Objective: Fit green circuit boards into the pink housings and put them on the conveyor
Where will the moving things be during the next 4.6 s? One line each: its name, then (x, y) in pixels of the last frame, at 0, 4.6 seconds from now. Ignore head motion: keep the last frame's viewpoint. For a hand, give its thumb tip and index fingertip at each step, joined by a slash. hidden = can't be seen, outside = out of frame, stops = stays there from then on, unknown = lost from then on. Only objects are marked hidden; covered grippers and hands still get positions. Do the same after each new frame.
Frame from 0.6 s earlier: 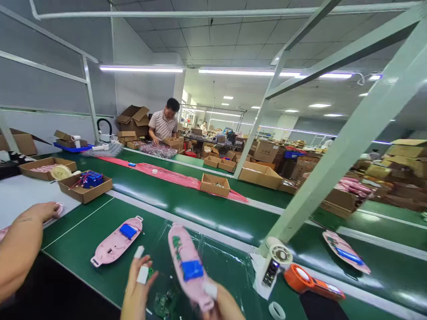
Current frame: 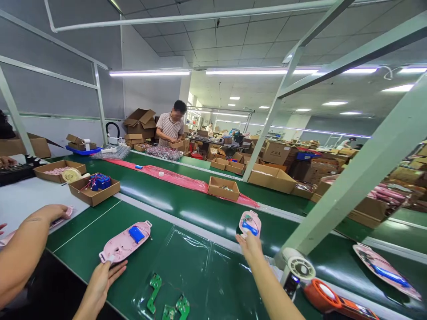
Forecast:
pink housing with blue battery: (250, 225) (349, 265)
pink housing with blue battery: (125, 243) outside
green circuit board: (154, 292) outside
left hand: (115, 258)/(118, 254) outside/(208, 316)
right hand: (238, 221)/(236, 222) outside

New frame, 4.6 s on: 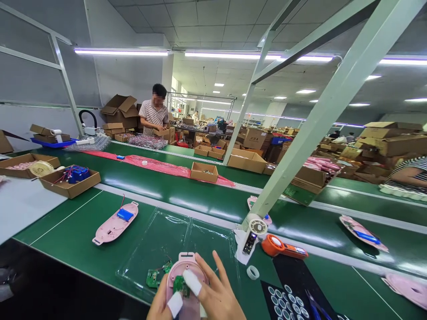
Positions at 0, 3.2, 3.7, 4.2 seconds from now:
pink housing with blue battery: (186, 292) (170, 276) (203, 226) (219, 202)
green circuit board: (180, 285) (159, 269) (196, 220) (214, 196)
left hand: (180, 288)/(182, 269) (155, 265)/(154, 260) (116, 244)/(110, 240) (102, 236)/(103, 232)
right hand: (199, 291)/(185, 280) (179, 289)/(170, 300) unknown

